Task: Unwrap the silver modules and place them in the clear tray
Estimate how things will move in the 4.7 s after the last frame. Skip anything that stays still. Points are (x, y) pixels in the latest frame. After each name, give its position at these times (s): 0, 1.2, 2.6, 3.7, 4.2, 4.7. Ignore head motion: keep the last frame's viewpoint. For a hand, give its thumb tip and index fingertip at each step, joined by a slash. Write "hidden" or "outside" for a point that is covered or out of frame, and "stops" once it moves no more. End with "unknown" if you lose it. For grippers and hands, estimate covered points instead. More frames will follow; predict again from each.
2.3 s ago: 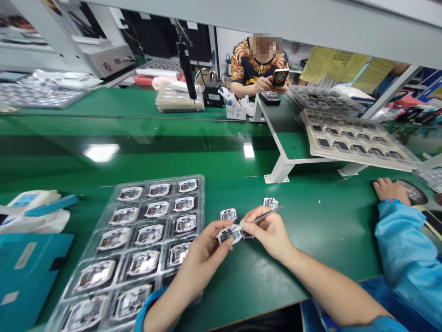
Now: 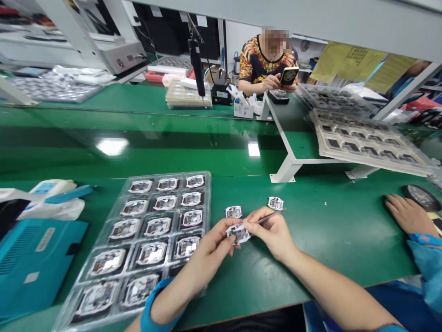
silver module with white frame: (238, 233) (238, 236) (236, 237) (235, 242) stops
metal tweezers: (267, 217) (266, 216) (266, 219) (267, 228) stops
left hand: (236, 235)/(242, 224) (236, 236)/(244, 227) (237, 224)/(238, 230) (238, 228)/(238, 234) stops
right hand: (245, 225)/(251, 223) (245, 227)/(251, 224) (246, 227)/(249, 224) (245, 233)/(248, 235) stops

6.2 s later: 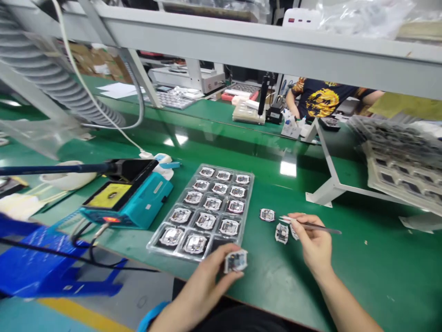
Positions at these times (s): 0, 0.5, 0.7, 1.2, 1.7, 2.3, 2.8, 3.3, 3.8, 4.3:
silver module with white frame: (235, 262) (220, 250) (220, 250) (238, 240) (309, 239) (359, 273) hidden hidden hidden hidden
metal tweezers: (312, 226) (298, 227) (265, 239) (257, 221) (309, 232) (386, 247) (271, 225) (252, 235) (251, 234) (271, 227)
clear plastic module tray: (209, 209) (209, 209) (209, 209) (213, 216) (270, 209) (305, 231) (248, 215) hidden hidden hidden
clear plastic module tray: hidden hidden hidden (206, 265) (203, 217) (202, 220) (192, 222) (206, 221) (211, 211) (213, 209)
left hand: (238, 270)/(240, 253) (194, 234)/(194, 215) (178, 224)/(174, 212) (152, 222)/(166, 216) (176, 211)/(177, 217) (158, 211)/(168, 198) (136, 219)/(151, 197) (169, 218)/(170, 205) (174, 210)/(178, 199) (204, 238)/(199, 241)
right hand: (293, 222)/(298, 222) (285, 224)/(281, 218) (256, 242)/(251, 235) (243, 225)/(249, 230) (312, 222)/(312, 213) (362, 251)/(355, 240) (257, 230)/(262, 233) (241, 240)/(243, 241) (239, 243)/(244, 233) (263, 225)/(258, 228)

